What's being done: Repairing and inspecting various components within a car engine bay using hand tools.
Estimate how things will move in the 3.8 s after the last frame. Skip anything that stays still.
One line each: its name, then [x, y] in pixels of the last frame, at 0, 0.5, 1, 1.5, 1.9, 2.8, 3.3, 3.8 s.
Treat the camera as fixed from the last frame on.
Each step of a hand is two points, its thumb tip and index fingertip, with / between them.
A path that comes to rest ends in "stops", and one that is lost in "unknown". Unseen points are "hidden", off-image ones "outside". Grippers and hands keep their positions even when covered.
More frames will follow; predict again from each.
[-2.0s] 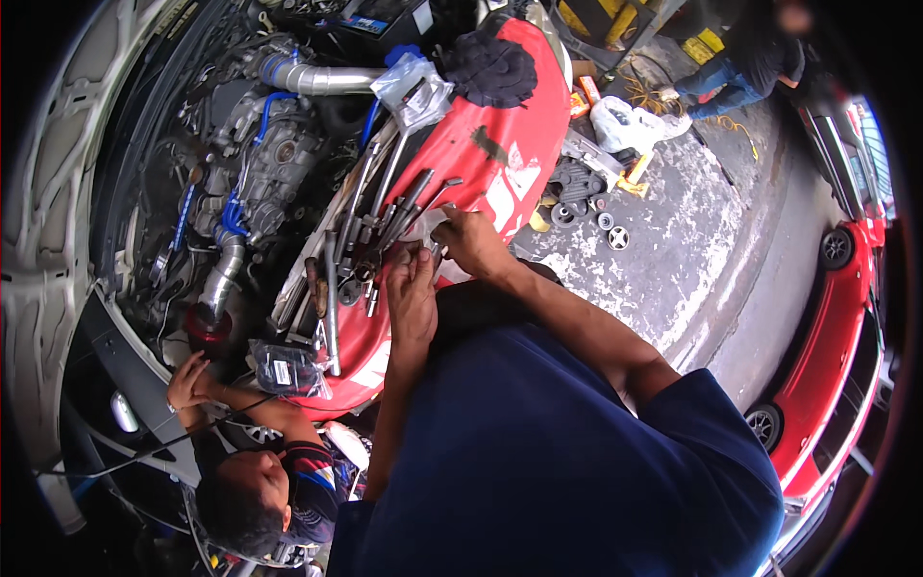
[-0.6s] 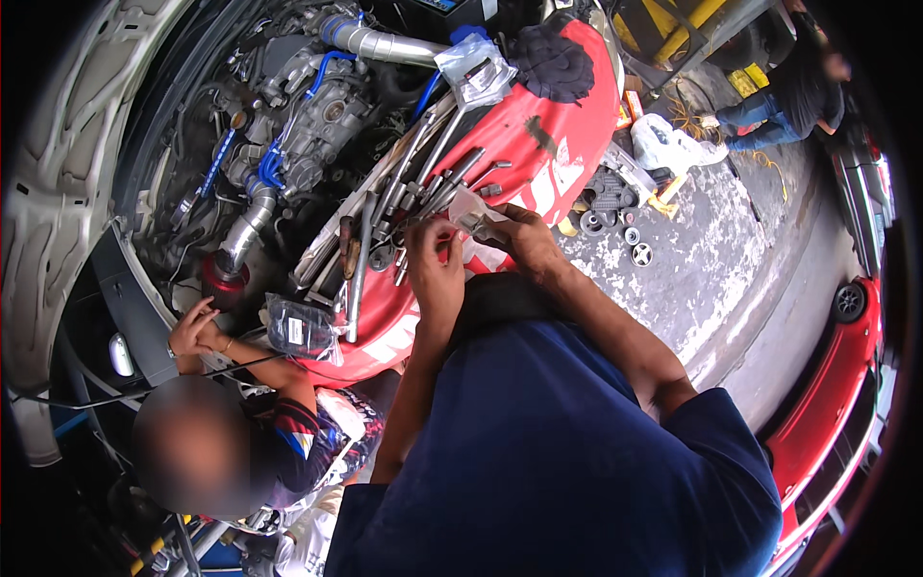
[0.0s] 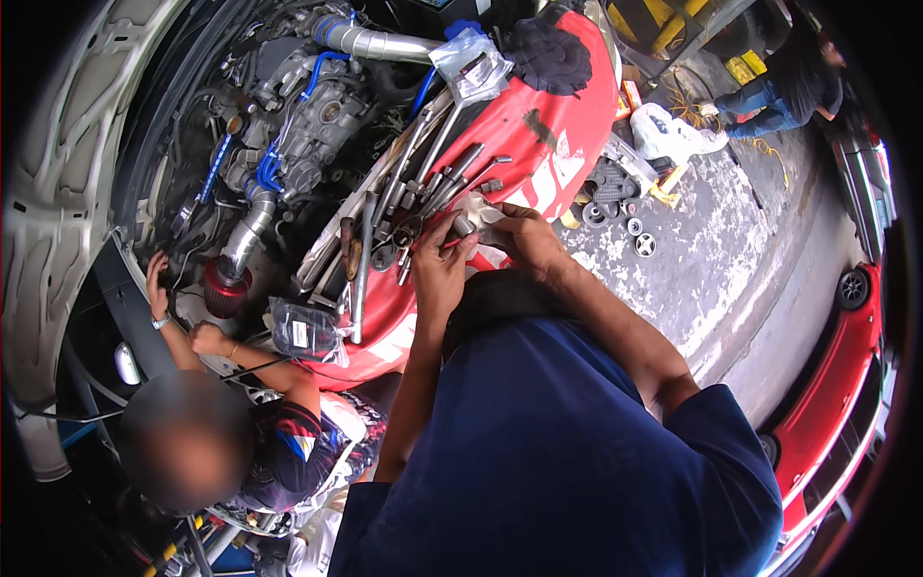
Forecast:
small shiny metal sleeve: [463, 226] [431, 238] [445, 231] [476, 197] [478, 196] [460, 182] [489, 164] [518, 90]
small clear plastic wrapper: [480, 213] [614, 248] hidden hidden hidden hidden hidden hidden
left hand: [475, 236]/[460, 210] [417, 238]/[428, 225] [425, 203]/[450, 219] [423, 190]/[478, 162] [477, 211]/[464, 186] [449, 192]/[439, 175] [432, 198]/[441, 212] [421, 250]/[405, 244]
right hand: [490, 219]/[477, 208] [618, 245]/[618, 230] [603, 270]/[616, 268] [484, 203]/[468, 215] [488, 182]/[485, 204] [476, 194]/[455, 163] [502, 174]/[484, 145] [524, 91]/[519, 84]

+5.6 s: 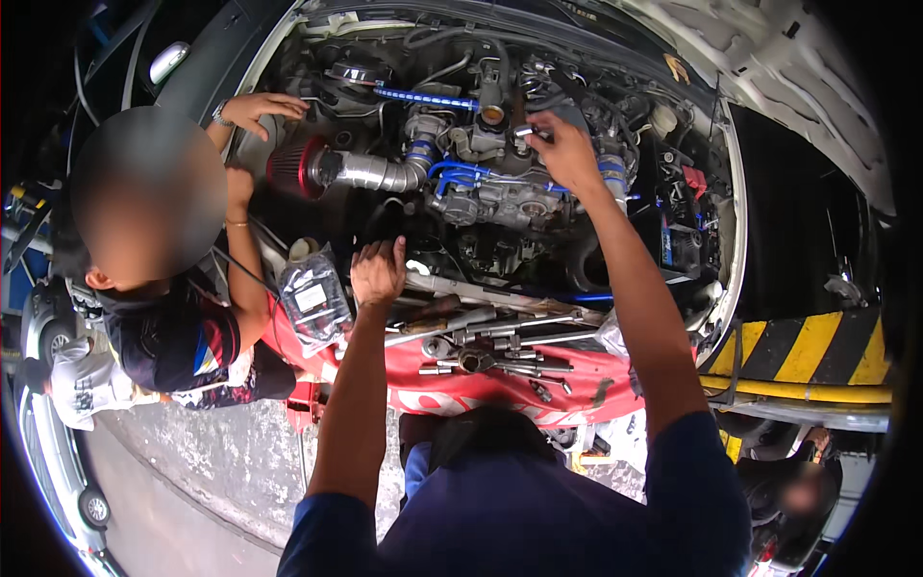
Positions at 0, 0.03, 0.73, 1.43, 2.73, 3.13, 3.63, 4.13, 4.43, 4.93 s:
small shiny metal sleeve: [524, 131] [518, 124] [494, 109] [489, 111] [489, 104] [489, 105] [488, 102] [483, 105] [509, 197] [583, 269]
right hand: [528, 137]/[530, 118] [522, 130]/[523, 112] [493, 111]/[489, 96] [492, 113]/[486, 97] [494, 105]/[484, 88] [496, 105]/[489, 88] [490, 92]/[498, 104] [485, 110]/[488, 99] [516, 210]/[518, 184] [583, 271]/[578, 255]

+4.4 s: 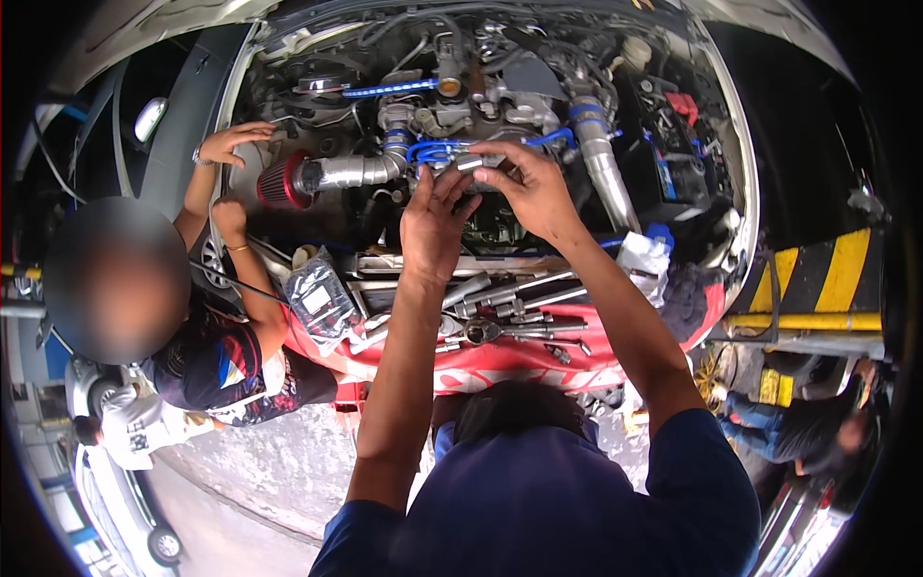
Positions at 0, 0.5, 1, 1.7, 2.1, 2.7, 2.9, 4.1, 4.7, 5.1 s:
small shiny metal sleeve: [469, 163] [565, 219] [679, 339] [707, 362] [567, 233] hidden hidden hidden hidden hidden
left hand: [416, 168]/[455, 162] [529, 248]/[547, 224] [657, 292]/[648, 281] [663, 329]/[669, 313] [401, 238]/[391, 241] [387, 236]/[379, 246] [387, 234]/[380, 243] [386, 235]/[380, 238] [379, 247]/[370, 251] [382, 238]/[373, 242]
right hand: [478, 174]/[476, 148] [564, 222]/[558, 207] [678, 347]/[679, 328] [711, 374]/[707, 356] [581, 243]/[574, 232] [543, 206]/[535, 208] [552, 210]/[543, 208] [534, 210]/[525, 214] [492, 255]/[495, 262] [479, 254]/[481, 262]

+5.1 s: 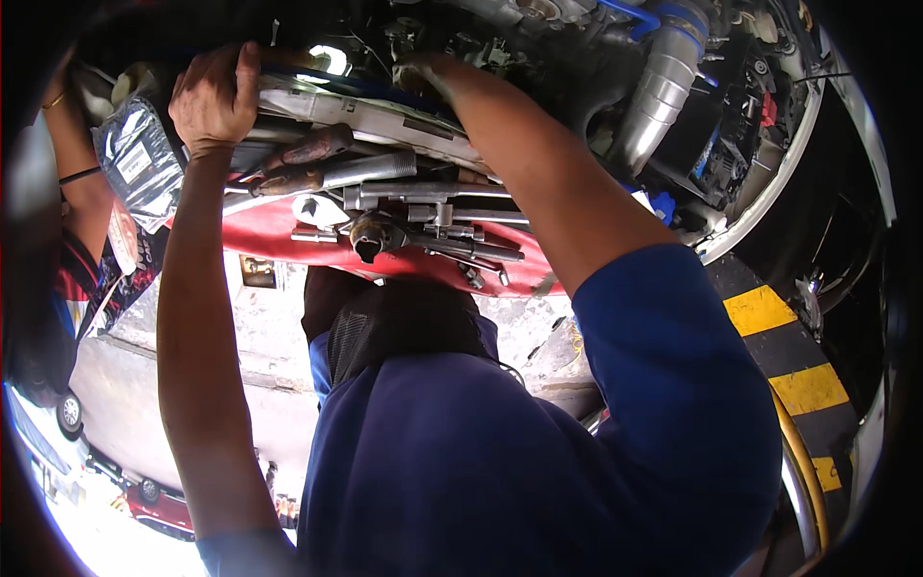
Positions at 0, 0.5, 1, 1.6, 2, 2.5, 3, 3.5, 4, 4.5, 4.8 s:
thin metal blade: [274, 32] [258, 39] [266, 31] [266, 25] [258, 32] [261, 26] [260, 22] [259, 19] [259, 15] [278, 14] [254, 33]
left hand: [253, 49]/[241, 51] [252, 55]/[239, 55] [249, 54]/[238, 55] [259, 44]/[249, 50] [254, 48]/[246, 50] [257, 44]/[251, 45] [246, 63]/[233, 67] [264, 46]/[253, 53] [261, 32]/[253, 35] [270, 33]/[267, 33] [252, 50]/[243, 54]
right hand: [405, 75]/[402, 85] [512, 43]/[495, 39] [510, 44]/[494, 36] [524, 48]/[508, 39] [514, 44]/[502, 40] [525, 43]/[513, 36] [493, 59]/[485, 46] [522, 45]/[514, 34] [542, 47]/[547, 37] [542, 39]/[534, 33] [515, 51]/[505, 40]

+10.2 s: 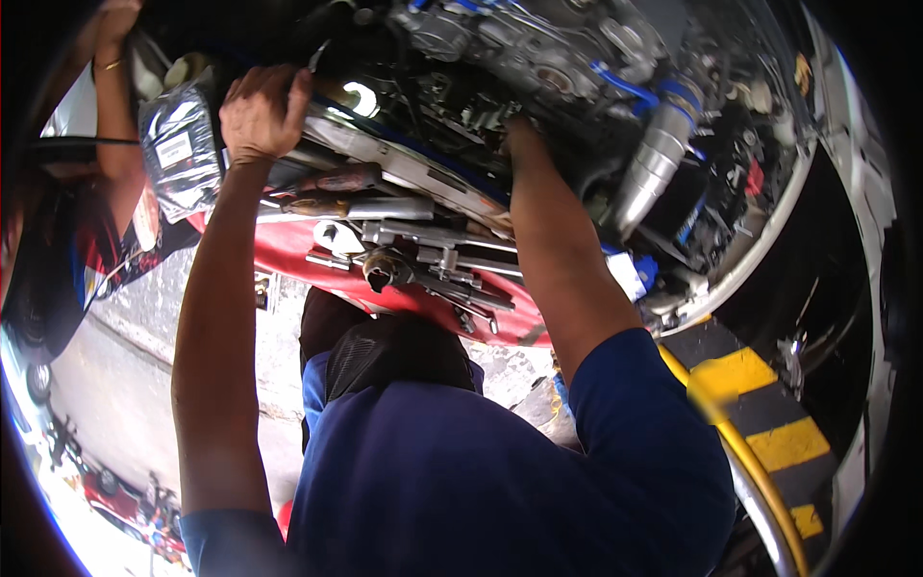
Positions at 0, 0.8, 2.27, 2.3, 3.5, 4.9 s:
dark cloth rag: hidden [608, 313] [509, 147] [502, 143] [481, 112] [507, 123]
thin metal blade: [317, 55] [316, 80] hidden hidden [312, 57] [302, 62]
right hand: [512, 110]/[499, 108] [611, 307]/[621, 307] [518, 100]/[511, 104] [524, 97]/[516, 100] [507, 101]/[505, 106] [527, 117]/[519, 111]

